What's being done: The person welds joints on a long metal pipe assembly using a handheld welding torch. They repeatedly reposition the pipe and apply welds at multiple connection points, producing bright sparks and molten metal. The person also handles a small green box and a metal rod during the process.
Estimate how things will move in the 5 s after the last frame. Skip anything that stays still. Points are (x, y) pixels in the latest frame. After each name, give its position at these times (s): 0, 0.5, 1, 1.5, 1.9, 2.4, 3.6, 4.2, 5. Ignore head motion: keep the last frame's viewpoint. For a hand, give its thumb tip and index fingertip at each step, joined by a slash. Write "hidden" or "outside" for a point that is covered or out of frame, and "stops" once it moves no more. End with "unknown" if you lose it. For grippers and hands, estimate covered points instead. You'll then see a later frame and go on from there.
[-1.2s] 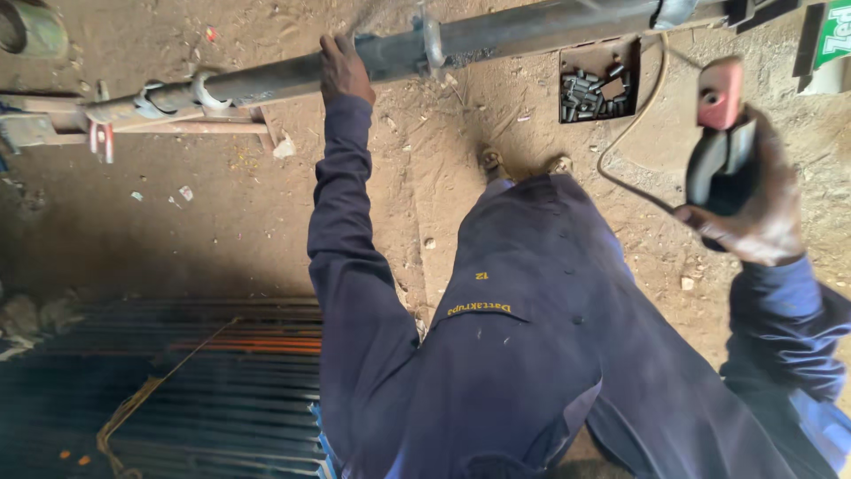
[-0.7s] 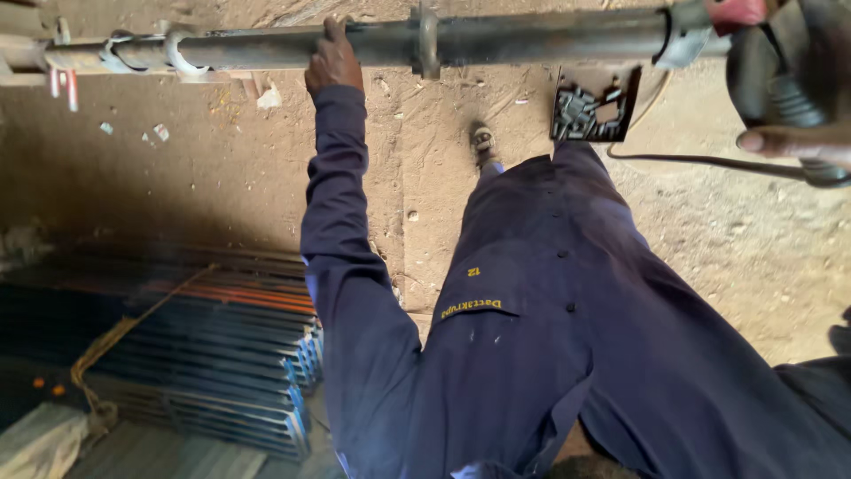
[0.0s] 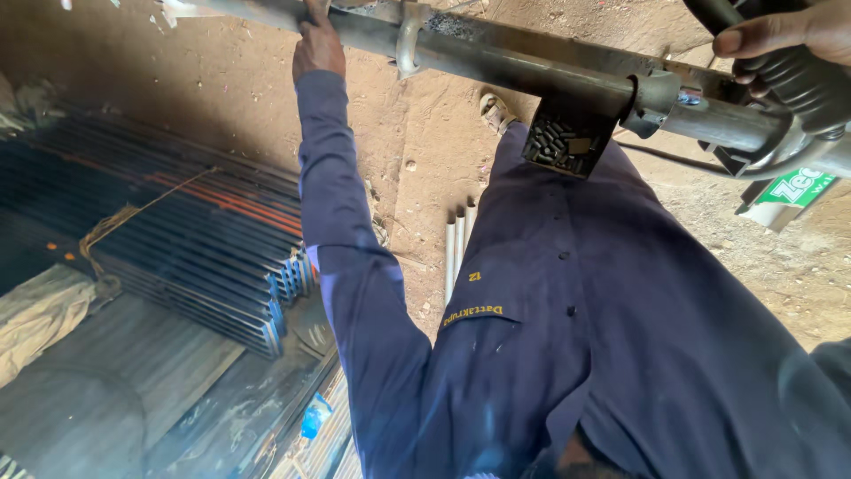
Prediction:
black and red welding electrode holder with rod: (771, 53) (760, 53) (744, 43) (657, 70) (670, 53) (653, 88) (663, 69) (692, 116) (484, 247)
left hand: (325, 31)/outside (325, 32)/outside (325, 30)/outside (328, 26)/outside (329, 27)/outside (327, 28)/outside (328, 39)/(305, 6) (333, 27)/outside (366, 2)/outside
right hand: (720, 52)/(727, 60) (710, 50)/(716, 63) (703, 55)/(710, 58) (661, 149)/(667, 0) (668, 131)/(674, 21) (660, 171)/(669, 39) (652, 146)/(663, 40) (658, 199)/(728, 77) (452, 264)/(519, 232)

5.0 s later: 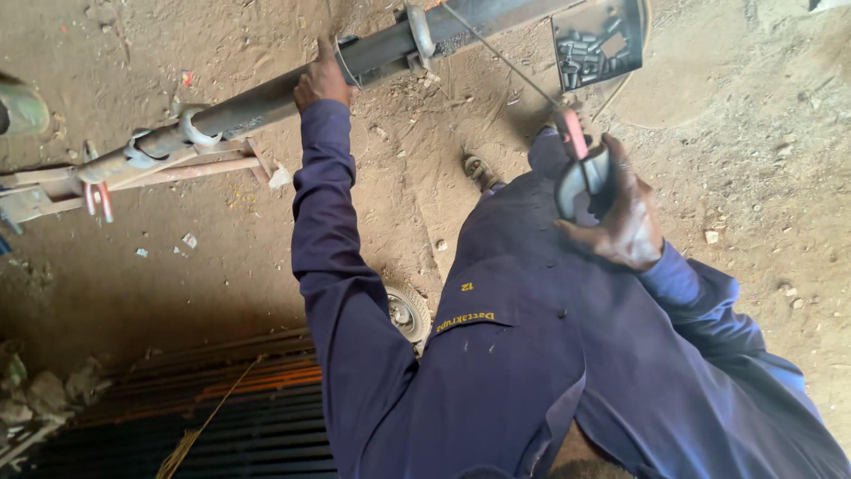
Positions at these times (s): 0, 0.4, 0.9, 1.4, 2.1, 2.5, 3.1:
black and red welding electrode holder with rod: (584, 176) (558, 186) (552, 187) (547, 186) stops
right hand: (560, 222)/(613, 131) (537, 231)/(589, 143) (532, 232)/(580, 148) (523, 230)/(576, 143) stops

